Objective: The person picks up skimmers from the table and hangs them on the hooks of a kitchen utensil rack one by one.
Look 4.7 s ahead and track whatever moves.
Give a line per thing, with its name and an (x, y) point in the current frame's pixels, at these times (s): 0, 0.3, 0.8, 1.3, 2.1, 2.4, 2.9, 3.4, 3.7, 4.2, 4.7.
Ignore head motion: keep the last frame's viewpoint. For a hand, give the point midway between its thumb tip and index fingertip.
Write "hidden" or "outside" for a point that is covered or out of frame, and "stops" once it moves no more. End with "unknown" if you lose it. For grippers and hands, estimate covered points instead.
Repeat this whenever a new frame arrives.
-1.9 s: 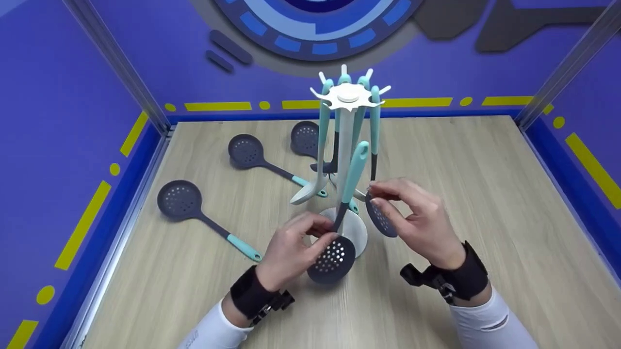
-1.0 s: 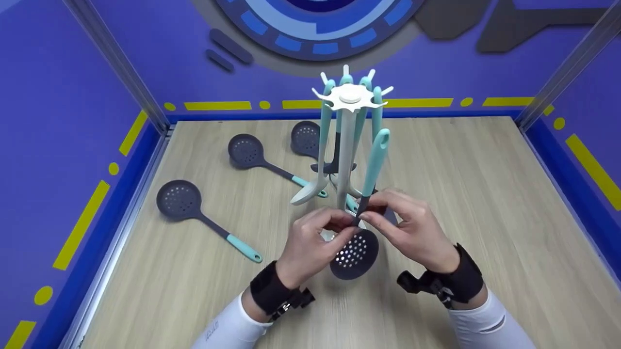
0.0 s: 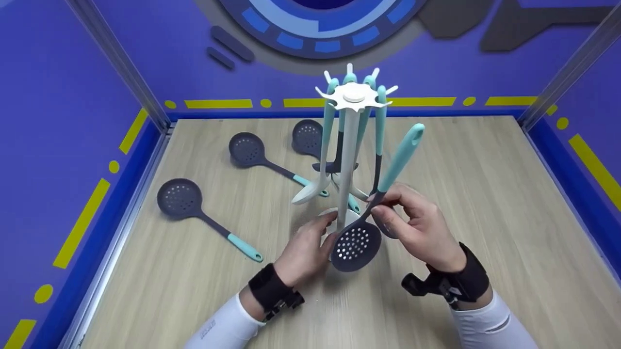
dark skimmer with teal handle: (376, 198) (380, 192) (374, 179) (371, 175) (371, 171) (372, 171) (374, 172) (374, 173) (369, 173) stops
right hand: (376, 211) (379, 206) (374, 194) (373, 189) (372, 185) (373, 185) (372, 185) (371, 188) (367, 189) (365, 184) (367, 180)

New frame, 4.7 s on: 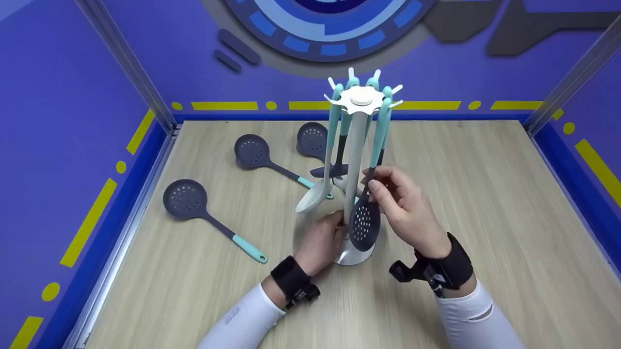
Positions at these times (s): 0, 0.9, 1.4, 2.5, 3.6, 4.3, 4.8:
left hand: (352, 227) (352, 229) (355, 229) (359, 229) (311, 239) (232, 232) (232, 225)
right hand: (372, 184) (379, 181) (383, 177) (390, 173) (399, 169) stops

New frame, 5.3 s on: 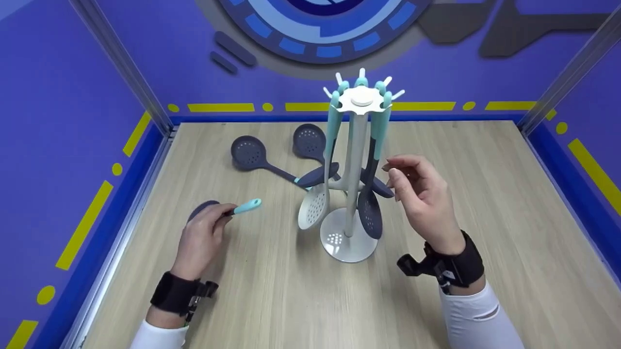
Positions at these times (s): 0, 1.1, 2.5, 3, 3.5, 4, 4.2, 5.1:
dark skimmer with teal handle: (224, 212) (287, 216) (352, 199) (377, 182) (383, 172) (388, 171) stops
left hand: (238, 215) (297, 216) (338, 198) (346, 232) (352, 219) stops
right hand: (393, 172) (380, 186) (354, 220) (373, 209) (377, 206) (379, 202) stops

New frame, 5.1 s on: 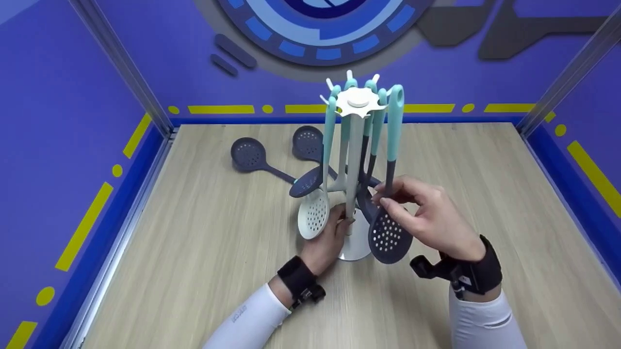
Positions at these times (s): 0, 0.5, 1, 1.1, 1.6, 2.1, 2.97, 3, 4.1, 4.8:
dark skimmer with teal handle: (390, 174) (389, 175) (387, 175) (387, 175) (386, 178) (381, 181) (375, 183) stops
right hand: (383, 202) (382, 203) (381, 202) (380, 203) (380, 206) (374, 208) (366, 206) (365, 205) (379, 189) (394, 178)

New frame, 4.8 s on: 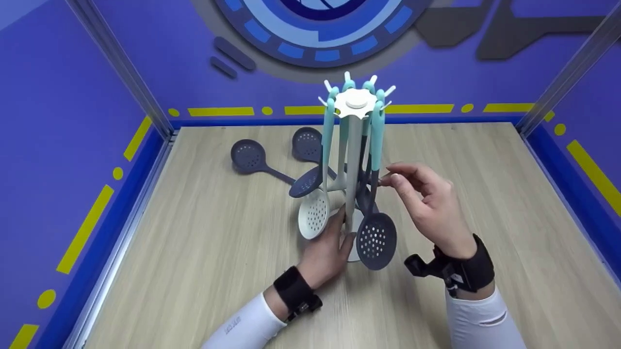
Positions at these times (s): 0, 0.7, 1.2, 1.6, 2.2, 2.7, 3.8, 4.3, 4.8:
dark skimmer with teal handle: (333, 175) (333, 175) (333, 175) (333, 175) (333, 175) (332, 174) (298, 158) (278, 136) (267, 123)
left hand: (353, 223) (327, 256) (275, 199) (283, 170) (295, 155) (299, 159) (263, 152) (242, 154) (232, 157)

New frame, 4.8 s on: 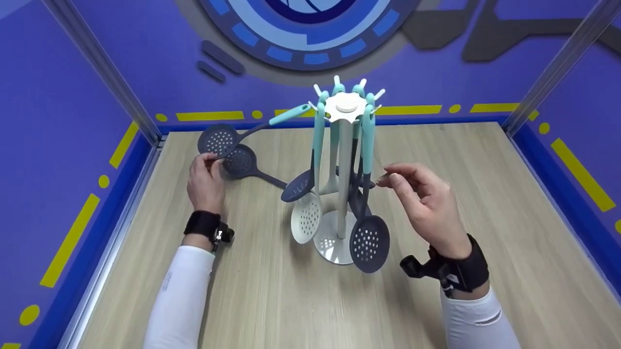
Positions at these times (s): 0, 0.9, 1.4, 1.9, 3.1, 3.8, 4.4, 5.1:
dark skimmer with teal handle: (257, 128) (243, 153) (269, 182) (319, 203) (358, 210) (362, 207) (359, 203) (353, 207)
left hand: (222, 162) (212, 192) (224, 212) (256, 228) (304, 258) (310, 264) (296, 253) (297, 253)
right hand: (391, 177) (394, 180) (389, 192) (362, 212) (357, 205) (365, 206) (360, 207) (358, 210)

